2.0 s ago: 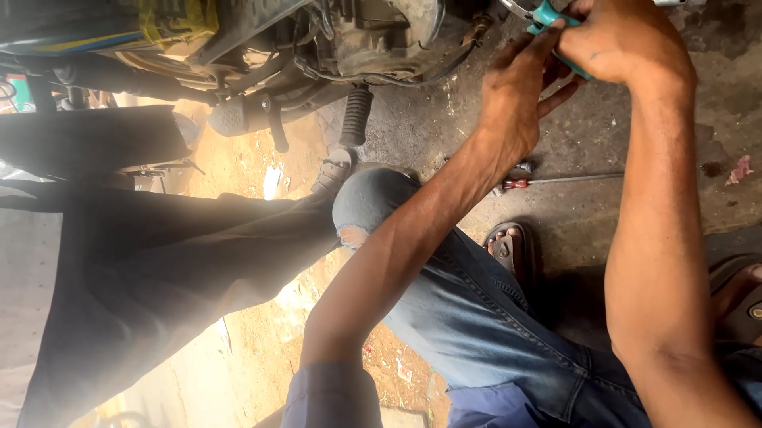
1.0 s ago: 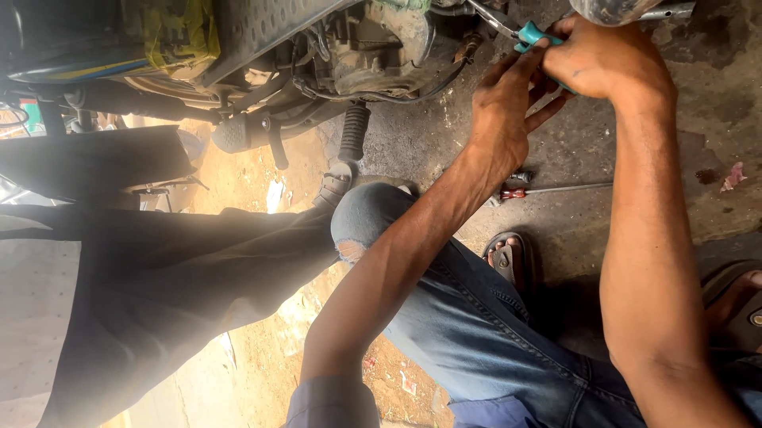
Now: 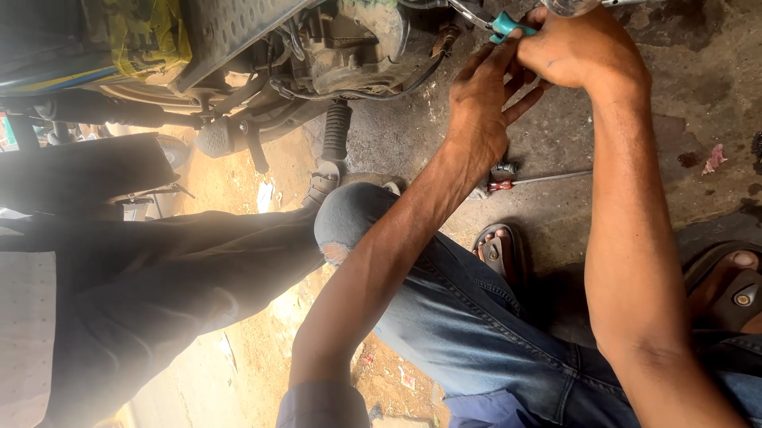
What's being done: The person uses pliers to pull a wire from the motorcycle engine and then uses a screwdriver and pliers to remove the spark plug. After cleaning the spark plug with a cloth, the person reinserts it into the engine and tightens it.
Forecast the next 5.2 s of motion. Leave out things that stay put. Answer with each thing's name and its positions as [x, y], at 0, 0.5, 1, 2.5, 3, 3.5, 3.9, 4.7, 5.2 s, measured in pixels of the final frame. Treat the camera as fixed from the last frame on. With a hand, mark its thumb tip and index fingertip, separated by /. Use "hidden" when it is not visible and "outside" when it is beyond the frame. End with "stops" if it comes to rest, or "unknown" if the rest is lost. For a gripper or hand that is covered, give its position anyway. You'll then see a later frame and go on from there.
teal-handled needle-nose pliers: [505, 26] [507, 33] [522, 41] [504, 39] [512, 43] [486, 36] [490, 36] [484, 34] [482, 34]
black spark plug wire: [424, 5] hidden hidden [425, 16] [439, 20] [411, 16] [413, 16] [405, 13] [402, 10]
left hand: [513, 42]/[519, 47] [514, 48]/[521, 47] [530, 55]/[537, 61] [505, 57]/[517, 55] [515, 59]/[524, 59] [499, 48]/[505, 52] [496, 48]/[500, 51] stops
right hand: [531, 56]/[531, 31] [534, 54]/[532, 37] [541, 58]/[550, 48] [526, 64]/[531, 46] [536, 69]/[540, 48] [514, 60]/[520, 43] [514, 58]/[517, 38] [507, 60]/[524, 45] [510, 56]/[511, 38]

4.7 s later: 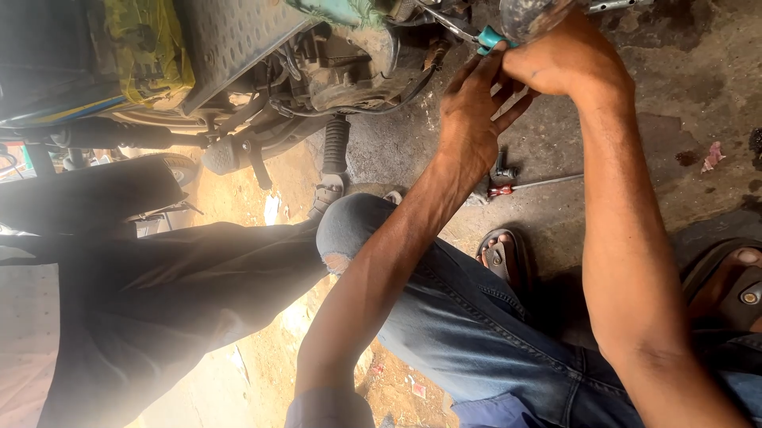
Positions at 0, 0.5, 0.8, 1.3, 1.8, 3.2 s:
right hand: [513, 64]/[530, 48] [516, 60]/[517, 42] [525, 56]/[531, 34] [527, 80]/[531, 59] [517, 68]/[519, 49] [518, 64]/[515, 50]

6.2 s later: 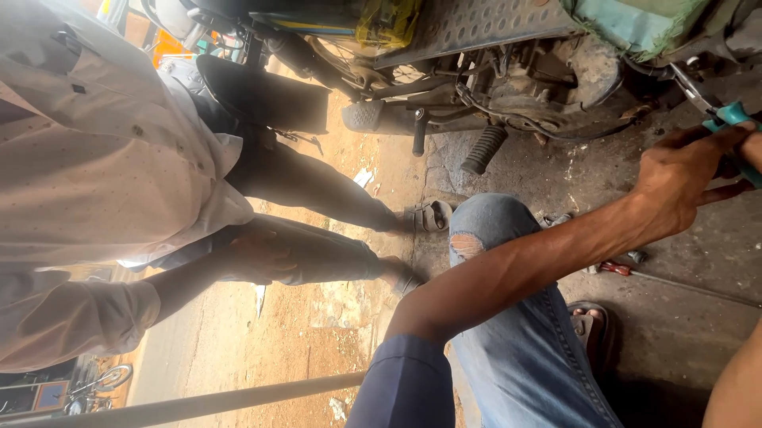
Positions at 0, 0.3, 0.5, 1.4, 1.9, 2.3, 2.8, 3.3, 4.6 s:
teal-handled needle-nose pliers: [730, 117] [697, 117] [681, 114] [688, 112] stops
black spark plug wire: [649, 71] [624, 74] [612, 67] [621, 63] stops
left hand: [739, 134]/[736, 139] [710, 132]/[711, 136] [697, 126]/[694, 135] [704, 127]/[700, 134] stops

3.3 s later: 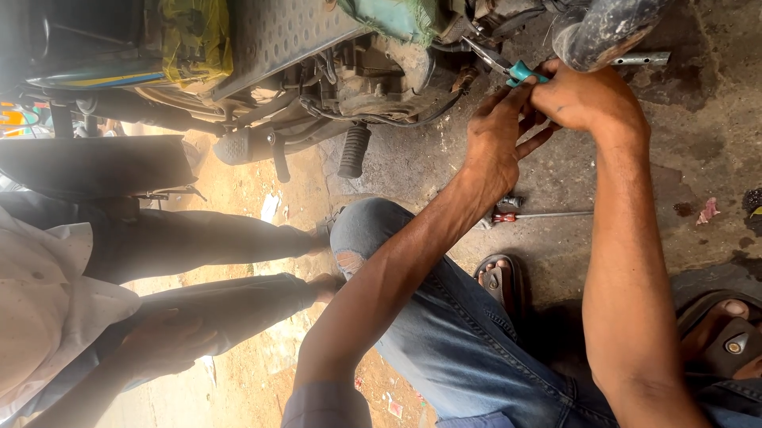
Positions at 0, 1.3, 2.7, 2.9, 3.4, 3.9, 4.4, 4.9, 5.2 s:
teal-handled needle-nose pliers: [519, 74] [523, 72] [504, 81] [504, 75] [504, 72] [507, 70] stops
black spark plug wire: [448, 48] [451, 46] [434, 60] [432, 50] [432, 46] [436, 44] stops
left hand: [530, 85]/[533, 91] [530, 86]/[537, 91] [511, 95]/[524, 90] [513, 85]/[521, 89] [516, 82]/[520, 89] stops
right hand: [542, 105]/[552, 66] [546, 103]/[550, 70] [524, 100]/[521, 101] [522, 97]/[526, 92] [523, 96]/[526, 89] [527, 97]/[528, 96] [527, 95]/[526, 84] [532, 93]/[537, 83] [531, 94]/[531, 80]

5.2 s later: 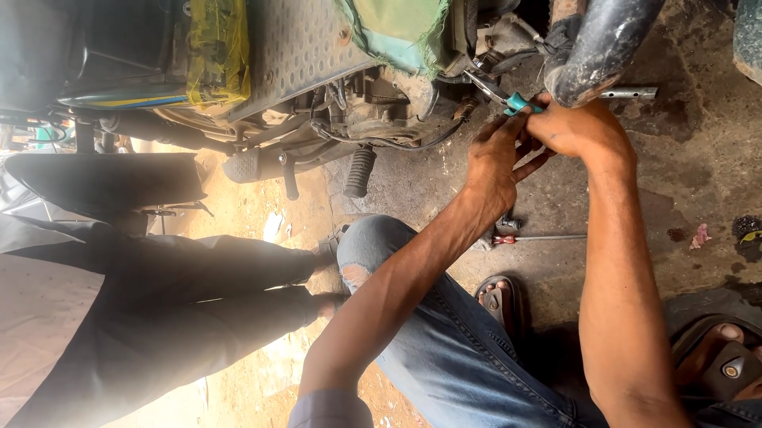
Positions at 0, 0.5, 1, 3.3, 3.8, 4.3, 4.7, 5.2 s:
teal-handled needle-nose pliers: [516, 105] [517, 103] [516, 102] [457, 243] [471, 256] [471, 239] [478, 234] [486, 229]
black spark plug wire: [451, 80] [452, 79] [450, 79] [359, 156] [359, 156] [359, 156] [359, 156] [420, 141]
right hand: [535, 126]/[535, 114] [537, 127]/[536, 113] [537, 128]/[536, 114] [468, 250]/[482, 248] [480, 265]/[491, 263] [480, 248]/[489, 248] [490, 243]/[499, 229] [502, 237]/[499, 211]

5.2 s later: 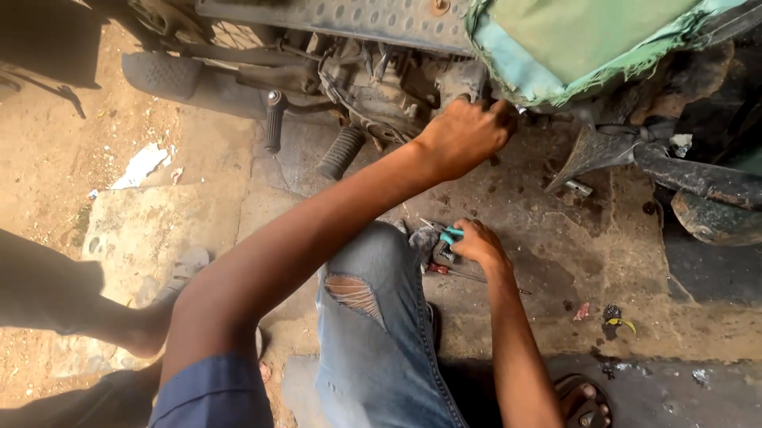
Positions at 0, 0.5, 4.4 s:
left hand: [477, 141]/[492, 130] [494, 136]/[515, 125] [503, 135]/[503, 121]
right hand: [455, 245]/[458, 222] [464, 206]/[461, 199] unknown

